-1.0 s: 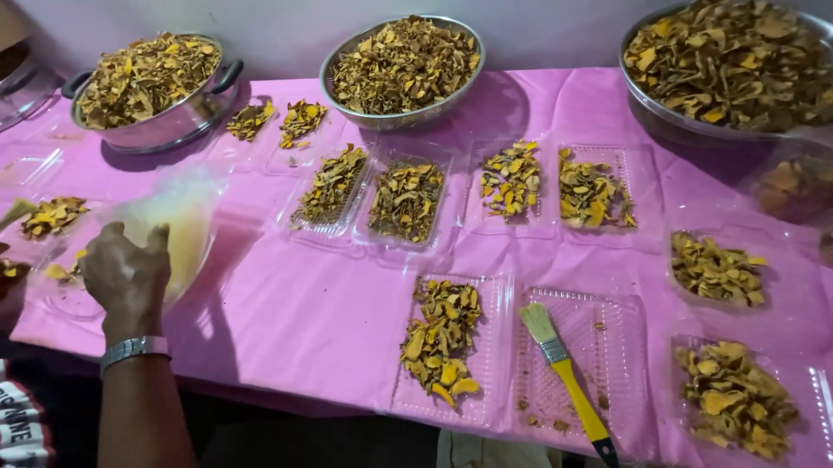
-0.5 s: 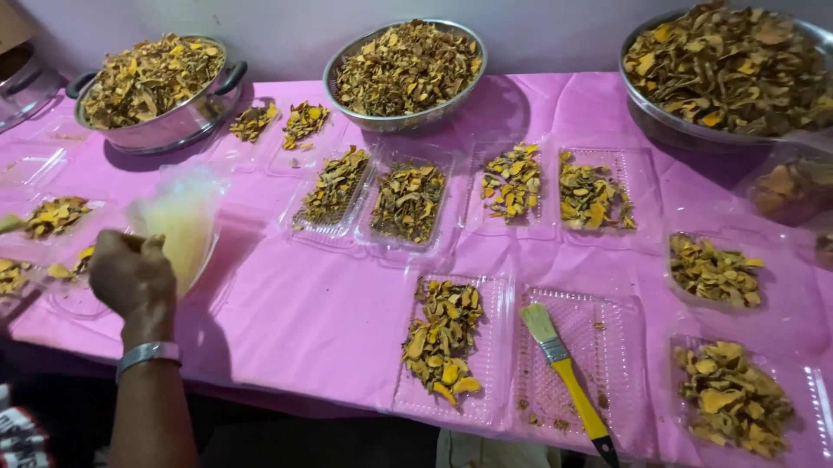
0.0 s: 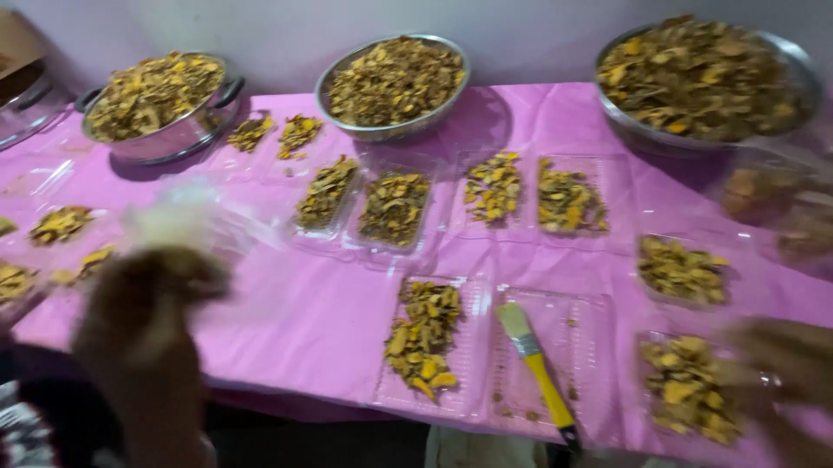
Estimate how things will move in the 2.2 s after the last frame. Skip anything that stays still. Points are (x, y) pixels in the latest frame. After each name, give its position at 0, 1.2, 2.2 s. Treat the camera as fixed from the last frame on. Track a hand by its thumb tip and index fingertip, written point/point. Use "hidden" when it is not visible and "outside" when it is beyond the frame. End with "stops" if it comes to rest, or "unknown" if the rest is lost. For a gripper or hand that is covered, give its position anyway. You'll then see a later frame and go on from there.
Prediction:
small clear plastic zip bag: (234, 254) (585, 355) (655, 433)
left hand: (190, 276)/(186, 261) (536, 378)/(539, 388) (630, 413)/(611, 423)
right hand: (721, 394)/(697, 349) (661, 329)/(662, 307) (688, 413)/(691, 386)

